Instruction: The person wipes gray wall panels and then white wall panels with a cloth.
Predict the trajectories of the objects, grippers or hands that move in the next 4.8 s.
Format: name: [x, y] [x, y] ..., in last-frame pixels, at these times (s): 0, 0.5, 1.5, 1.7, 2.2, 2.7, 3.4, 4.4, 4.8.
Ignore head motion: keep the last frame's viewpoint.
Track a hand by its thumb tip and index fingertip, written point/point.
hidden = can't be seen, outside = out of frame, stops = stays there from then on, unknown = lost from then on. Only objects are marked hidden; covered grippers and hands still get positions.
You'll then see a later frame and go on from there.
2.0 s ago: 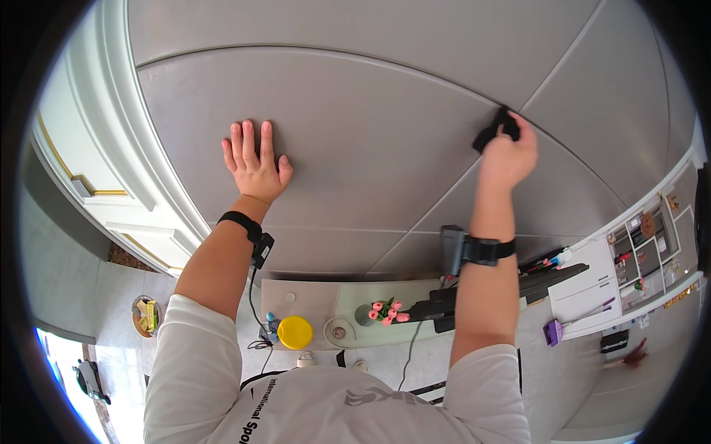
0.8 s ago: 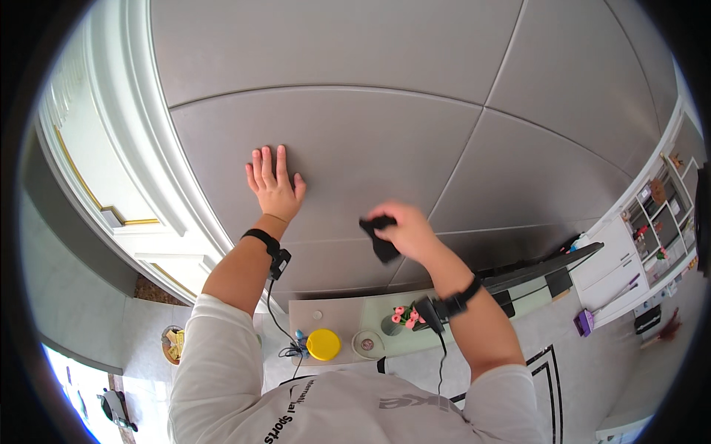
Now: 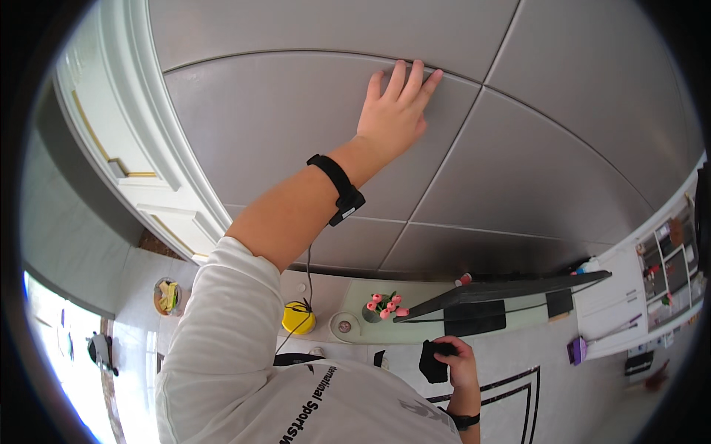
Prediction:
black cloth: [434, 361] [462, 344] [429, 287] [400, 272] [326, 253] [170, 89] [317, 147] [343, 198] [390, 322]
left hand: [416, 109]/[435, 69] [418, 284]/[424, 269] [425, 314]/[426, 263] [396, 307]/[390, 249] [325, 270]/[316, 232] [177, 95]/[168, 94] [303, 160]/[306, 136] [329, 211]/[336, 198] [374, 326]/[394, 316]
right hand: [434, 355]/[436, 340] [461, 341]/[462, 323] [426, 280]/[438, 270] [392, 276]/[400, 263] [348, 278]/[342, 254] [393, 296]/[389, 289] [383, 308]/[377, 303] [393, 328]/[388, 323] [393, 335]/[399, 291]

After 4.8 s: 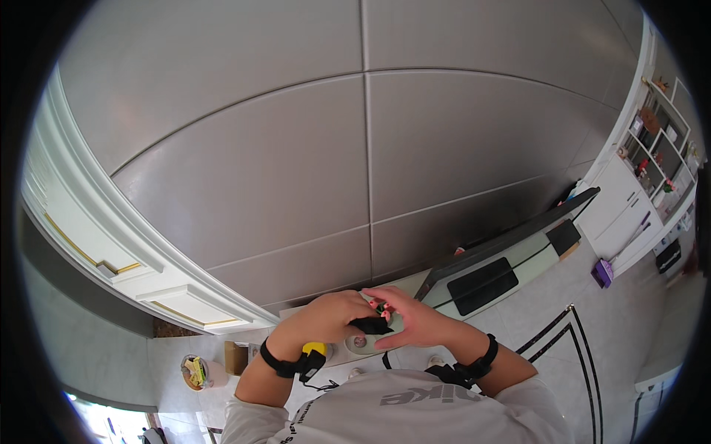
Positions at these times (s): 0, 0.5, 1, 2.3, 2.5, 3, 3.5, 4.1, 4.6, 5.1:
black cloth: [372, 324] [514, 271] [531, 269] [379, 128] [378, 165] [373, 215] [418, 212] [411, 78] [408, 212] [432, 83]
left hand: [359, 333]/[373, 317] [509, 285]/[504, 237] [528, 291]/[532, 251] [320, 334]/[315, 322] [318, 329]/[313, 317] [333, 340]/[325, 330] [355, 364]/[345, 353] [329, 313]/[319, 295] [361, 199]/[358, 171] [306, 116]/[265, 104]
right hand: [379, 335]/[368, 293] [511, 293]/[503, 246] [520, 290]/[516, 249] [390, 134]/[377, 121] [395, 167]/[376, 162] [386, 219]/[372, 218] [427, 215]/[424, 216] [414, 85]/[412, 70] [420, 214]/[407, 214] [441, 91]/[434, 76]

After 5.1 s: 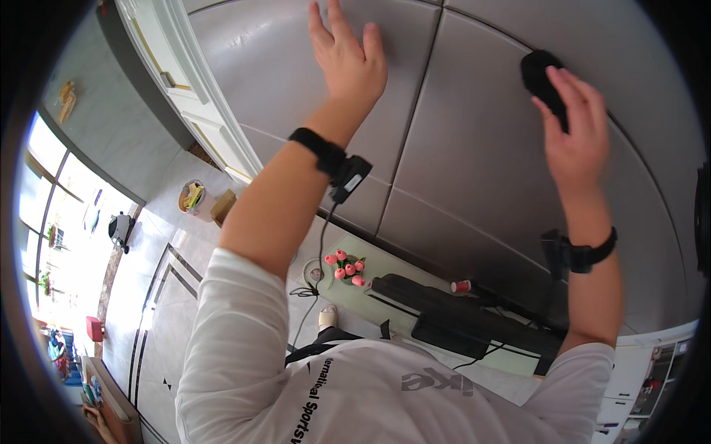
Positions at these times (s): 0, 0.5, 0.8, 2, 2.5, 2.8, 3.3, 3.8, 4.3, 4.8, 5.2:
black cloth: [542, 80] [451, 218] [570, 113] [548, 150] [487, 236] [607, 180] [524, 198] [503, 270] [638, 166] [510, 260] [630, 206]
left hand: [369, 31]/outside [376, 34]/[335, 6] [369, 34]/[328, 6] [366, 32]/[324, 4] [369, 38]/[329, 9] [369, 34]/[334, 4] [523, 120]/[552, 95] [527, 129]/[558, 105] [530, 128]/[569, 110] [518, 126]/[555, 102] [546, 134]/[560, 95]
right hand: [550, 101]/[546, 70] [459, 229]/[448, 220] [567, 136]/[564, 112] [554, 172]/[555, 159] [500, 247]/[489, 235] [606, 201]/[614, 186] [531, 216]/[527, 204] [510, 265]/[507, 263] [638, 181]/[649, 166] [516, 270]/[514, 266] [627, 222]/[634, 213]

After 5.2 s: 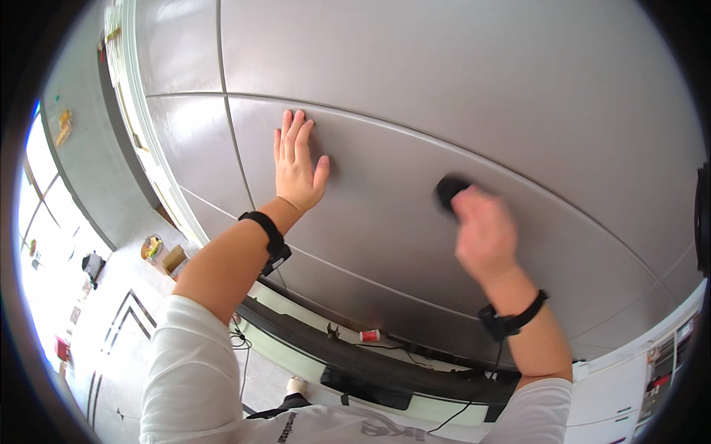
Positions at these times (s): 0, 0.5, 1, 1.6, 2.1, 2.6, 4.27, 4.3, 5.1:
black cloth: [451, 192] [390, 286] [423, 262] [437, 249] [637, 287] [505, 154] [574, 254] [583, 258] [581, 280]
left hand: [323, 155]/[310, 117] [334, 164]/[313, 125] [176, 118]/[180, 87] [369, 207]/[390, 154] [411, 164]/[396, 121] [412, 165]/[399, 123] unknown
right hand: [460, 214]/[457, 198] [401, 290]/[398, 285] [439, 270]/[423, 259] [449, 261]/[443, 248] [634, 277]/[643, 288] [502, 179]/[516, 156] [569, 268]/[574, 255] [580, 273]/[588, 261] [574, 280]/[588, 281]

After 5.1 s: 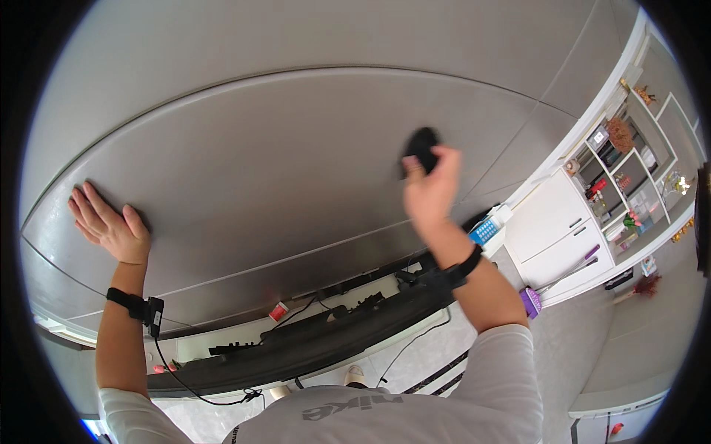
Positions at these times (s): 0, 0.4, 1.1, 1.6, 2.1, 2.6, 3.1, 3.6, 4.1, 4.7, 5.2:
black cloth: [420, 151] [212, 212] [480, 172] [366, 198] [264, 212] [196, 218] [237, 267] [272, 266] [300, 265] [331, 242] [347, 246]
left hand: [124, 198]/[83, 178] [128, 192]/[88, 171] [125, 194]/[85, 171] [112, 194]/[78, 181] [130, 189]/[90, 164] [134, 195]/[95, 169] [138, 191]/[97, 163] [136, 191]/[95, 164] [130, 195]/[89, 172] [127, 198]/[87, 176] [118, 206]/[82, 180]
right hand: [411, 156]/[432, 147] [241, 220]/[235, 210] [473, 171]/[491, 170] [353, 202]/[378, 190] [261, 223]/[272, 208] [222, 217]/[190, 212] [254, 265]/[235, 262] [288, 262]/[268, 259] [315, 256]/[295, 253] [351, 234]/[328, 231] [362, 242]/[343, 238]

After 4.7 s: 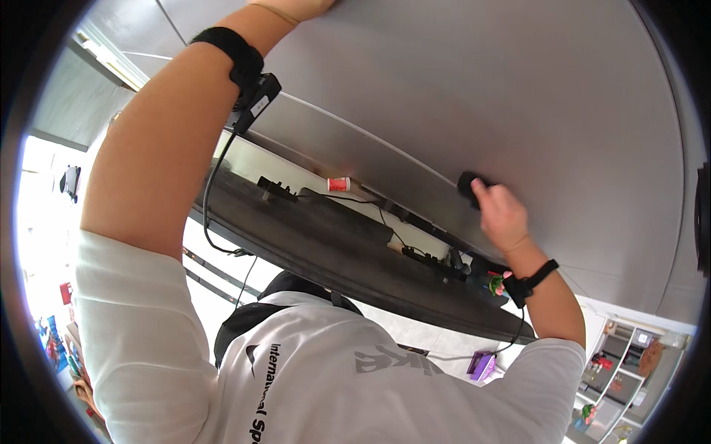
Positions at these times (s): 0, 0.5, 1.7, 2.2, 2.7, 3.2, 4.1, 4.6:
black cloth: [470, 188] [470, 201] [523, 218] [548, 230] [579, 242] [591, 255] [574, 260] [467, 282]
right hand: [490, 199]/[480, 178] [483, 210]/[475, 191] [529, 224]/[532, 210] [550, 237]/[560, 230] [566, 251]/[584, 244] [580, 264]/[596, 255] [568, 263]/[581, 262] [467, 291]/[471, 277]

